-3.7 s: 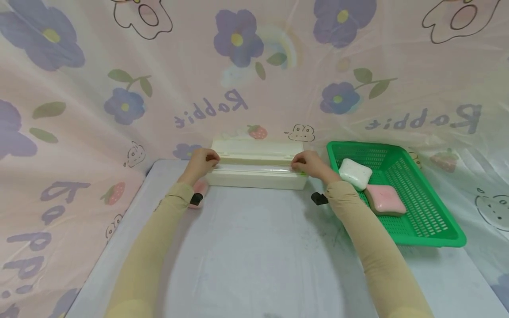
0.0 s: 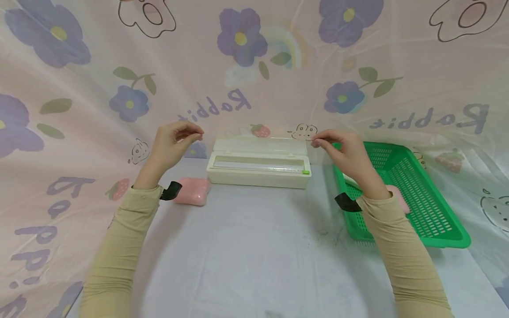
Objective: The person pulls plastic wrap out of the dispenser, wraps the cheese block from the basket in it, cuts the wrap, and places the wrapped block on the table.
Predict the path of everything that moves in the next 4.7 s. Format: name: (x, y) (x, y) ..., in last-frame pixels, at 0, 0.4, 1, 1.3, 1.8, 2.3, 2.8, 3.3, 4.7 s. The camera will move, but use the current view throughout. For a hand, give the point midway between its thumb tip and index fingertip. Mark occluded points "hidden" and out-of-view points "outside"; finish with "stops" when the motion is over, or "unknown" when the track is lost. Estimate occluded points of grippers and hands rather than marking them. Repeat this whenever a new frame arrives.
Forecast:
clear plastic wrap sheet: (258, 152) (259, 153) (259, 156) (259, 160) (256, 189) (254, 219) stops
left hand: (202, 134) (198, 133) (192, 136) (187, 143) (179, 193) (192, 249) (204, 253) (203, 250) (201, 253)
right hand: (317, 141) (322, 142) (327, 146) (329, 157) (326, 213) (308, 263) (304, 272) (301, 280) (320, 271)

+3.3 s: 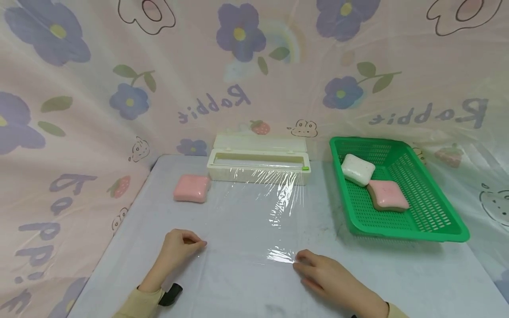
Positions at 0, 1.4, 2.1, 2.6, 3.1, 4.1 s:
right hand: (301, 276) (320, 267) (364, 178) (389, 150) (394, 154) (387, 157)

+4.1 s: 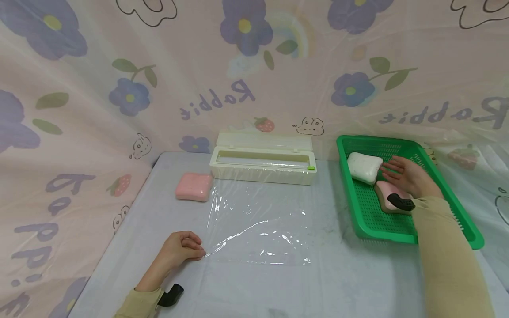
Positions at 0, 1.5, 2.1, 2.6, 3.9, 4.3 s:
white cheese block: (364, 167) (375, 160) (356, 153) (317, 165) (263, 216) (260, 218)
right hand: (397, 157) (402, 154) (387, 143) (339, 154) (279, 205) (275, 208)

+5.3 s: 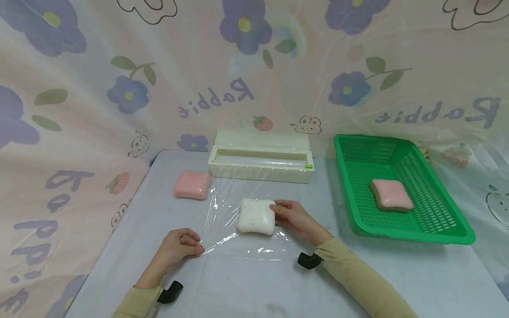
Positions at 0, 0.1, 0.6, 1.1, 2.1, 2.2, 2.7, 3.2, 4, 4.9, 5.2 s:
clear plastic wrap sheet: (255, 221) (255, 221) (255, 221) (255, 220) (256, 218) (256, 219) (256, 218) (256, 215) stops
left hand: (202, 248) (202, 248) (202, 247) (202, 247) (204, 245) (204, 245) (204, 246) (203, 235) (202, 210) (205, 211) (212, 211)
right hand: (271, 207) (270, 207) (271, 206) (274, 206) (308, 250) (309, 254) (306, 259) (308, 239) (304, 221) (303, 222) (304, 214)

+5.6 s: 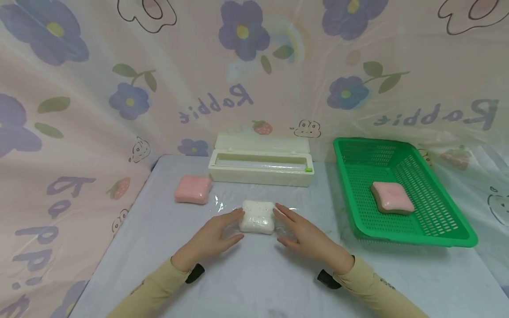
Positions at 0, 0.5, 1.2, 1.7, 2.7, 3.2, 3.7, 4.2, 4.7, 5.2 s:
white cheese block: (258, 216) (258, 215) (258, 212) (257, 197) (259, 180) stops
clear plastic wrap sheet: (258, 212) (255, 207) (256, 205) (257, 190) (259, 177) (258, 179) (259, 180) (259, 181) (281, 181) (281, 181)
left hand: (244, 226) (251, 228) (251, 218) (249, 201) (249, 177) (229, 183) (222, 178) (218, 177) (243, 171) (292, 162)
right hand: (279, 226) (268, 227) (269, 216) (271, 200) (276, 181) (294, 188) (302, 184) (302, 183) (315, 181) (311, 170)

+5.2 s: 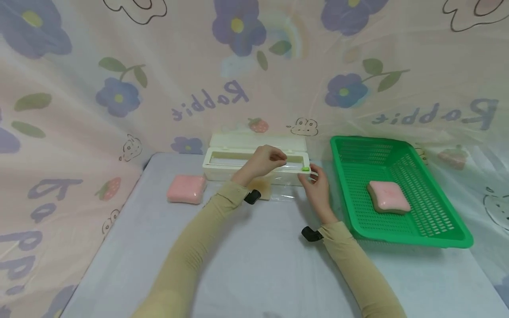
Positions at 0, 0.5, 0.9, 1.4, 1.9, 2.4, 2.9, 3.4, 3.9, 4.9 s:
small green slide cutter: (306, 169) (306, 169) (305, 169) (306, 169) (305, 169) (303, 169) (281, 167) (264, 166) (260, 166) (246, 166)
left hand: (289, 161) (303, 161) (309, 165) (310, 166) (306, 167) (304, 167) (282, 166) (266, 165) (261, 165) (248, 164)

